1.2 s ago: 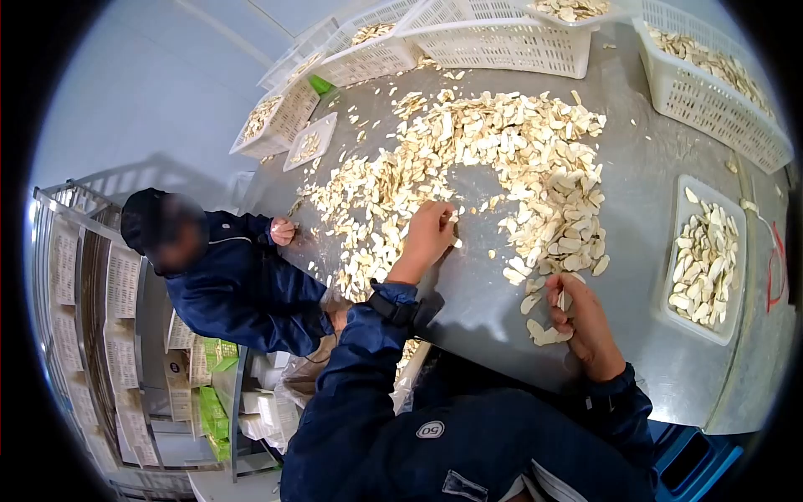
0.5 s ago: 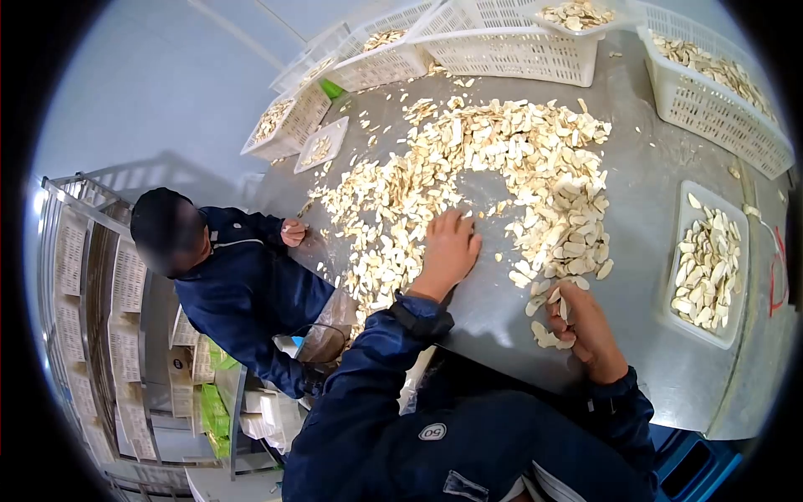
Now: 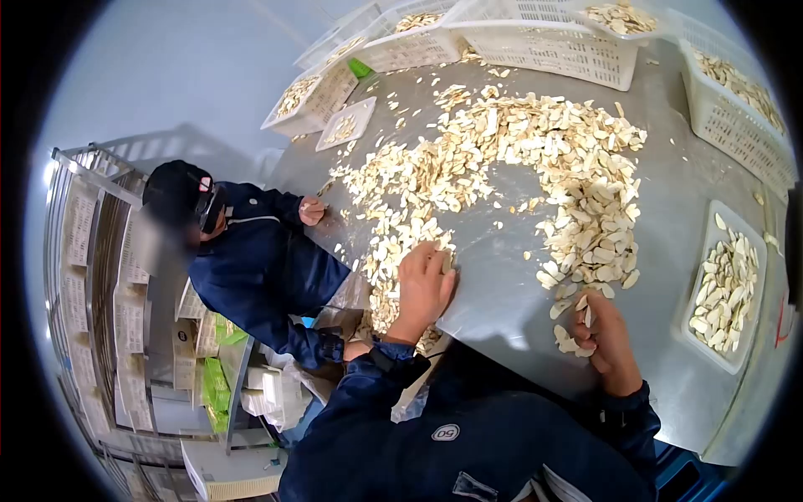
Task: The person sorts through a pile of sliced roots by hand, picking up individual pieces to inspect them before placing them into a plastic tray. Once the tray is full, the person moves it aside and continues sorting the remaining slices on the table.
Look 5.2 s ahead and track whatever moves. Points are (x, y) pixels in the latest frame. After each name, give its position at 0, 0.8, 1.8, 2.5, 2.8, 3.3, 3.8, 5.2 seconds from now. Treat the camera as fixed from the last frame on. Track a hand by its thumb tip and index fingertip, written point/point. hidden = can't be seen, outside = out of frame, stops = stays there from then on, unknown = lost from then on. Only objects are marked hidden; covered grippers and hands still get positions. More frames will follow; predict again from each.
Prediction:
handful of root slices: (586, 312) (593, 311) (621, 294) (619, 297) (618, 292) (620, 304) (620, 305) (646, 303)
long pale root slice: hidden hidden (514, 249) (493, 231) (495, 230) (497, 235) (500, 249) hidden
heap of small root slices: (404, 257) (407, 362) hidden hidden hidden hidden hidden hidden
left hand: (451, 271)/(445, 256) (447, 237)/(441, 223) (513, 256)/(519, 241) (484, 239)/(490, 231) (483, 238)/(490, 225) (487, 243)/(492, 228) (504, 249)/(501, 241) (602, 378)/(611, 371)
right hand: (591, 293)/(580, 305) (598, 291)/(588, 305) (629, 276)/(620, 288) (618, 281)/(616, 288) (622, 278)/(617, 289) (632, 280)/(617, 291) (631, 278)/(613, 285) (664, 274)/(648, 276)

